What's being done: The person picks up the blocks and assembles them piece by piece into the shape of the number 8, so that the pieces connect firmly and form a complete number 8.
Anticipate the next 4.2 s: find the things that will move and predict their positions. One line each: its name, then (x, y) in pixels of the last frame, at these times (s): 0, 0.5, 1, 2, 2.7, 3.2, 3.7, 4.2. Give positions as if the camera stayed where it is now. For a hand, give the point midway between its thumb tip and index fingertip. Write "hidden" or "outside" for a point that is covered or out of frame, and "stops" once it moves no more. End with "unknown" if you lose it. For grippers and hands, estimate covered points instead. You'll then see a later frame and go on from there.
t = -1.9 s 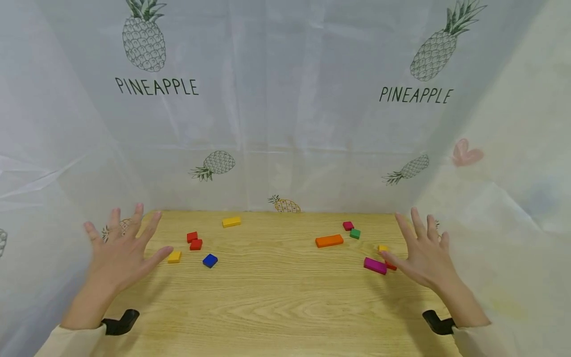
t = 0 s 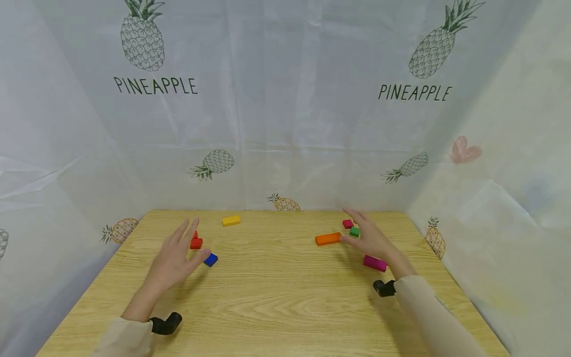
left hand: (201, 236) (205, 242) (207, 245) (210, 253) (210, 260) stops
right hand: (345, 225) (342, 228) (338, 235) (335, 239) stops

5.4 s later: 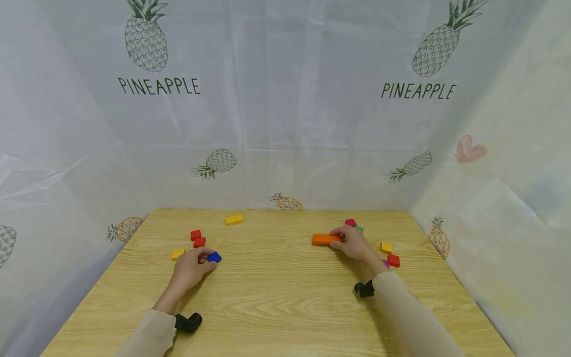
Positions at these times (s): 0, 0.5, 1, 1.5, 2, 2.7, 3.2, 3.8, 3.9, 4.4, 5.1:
long orange block: (327, 240) (316, 245) (308, 250) (301, 255) (298, 259) (294, 261) stops
right hand: (333, 242) (322, 249) (313, 254) (307, 259) (303, 263) (299, 265) stops

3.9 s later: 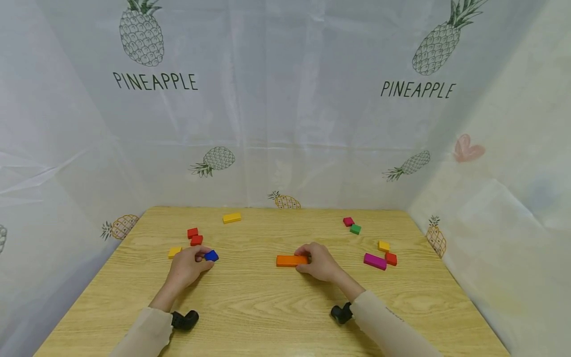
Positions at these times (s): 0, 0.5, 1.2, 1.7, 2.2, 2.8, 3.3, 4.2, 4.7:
small blue block: (211, 256) (211, 256) (212, 256) (211, 256) (211, 257) (222, 254) (240, 252) (265, 252) (270, 251)
left hand: (209, 261) (209, 262) (209, 262) (210, 261) (210, 262) (222, 259) (240, 256) (265, 255) (271, 256)

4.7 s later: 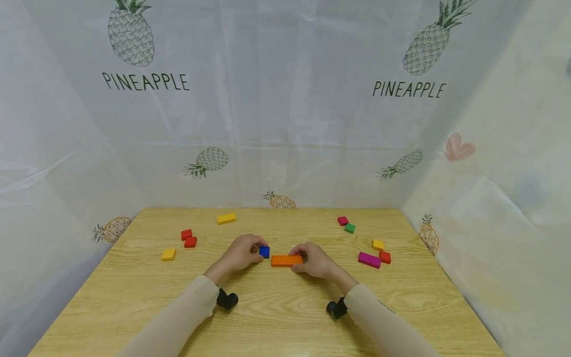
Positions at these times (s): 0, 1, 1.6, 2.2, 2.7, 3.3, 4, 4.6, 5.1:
left hand: (265, 256) (268, 256) (268, 257) (269, 257) (269, 257) (269, 257) (268, 256) (245, 244) (212, 236)

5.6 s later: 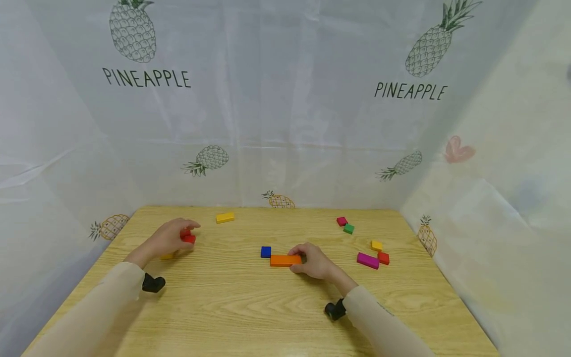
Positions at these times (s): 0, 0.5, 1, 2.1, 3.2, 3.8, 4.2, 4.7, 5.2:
small red block: (189, 240) (189, 240) (190, 242) (198, 242) (235, 263) (253, 269) (261, 269) stops
left hand: (195, 239) (190, 244) (191, 246) (198, 246) (236, 269) (256, 275) (263, 275) stops

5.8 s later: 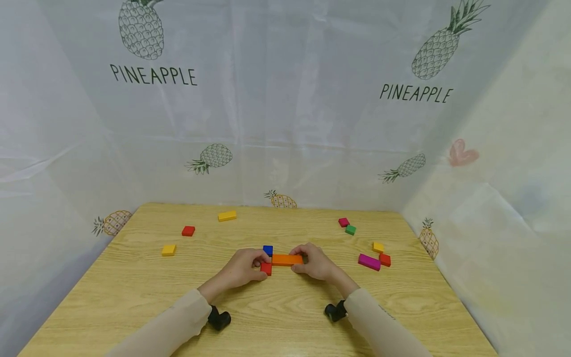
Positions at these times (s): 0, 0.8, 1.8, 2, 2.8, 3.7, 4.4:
right hand: (291, 267) (291, 266) (291, 266) (291, 266) (296, 263) (338, 228) (354, 230)

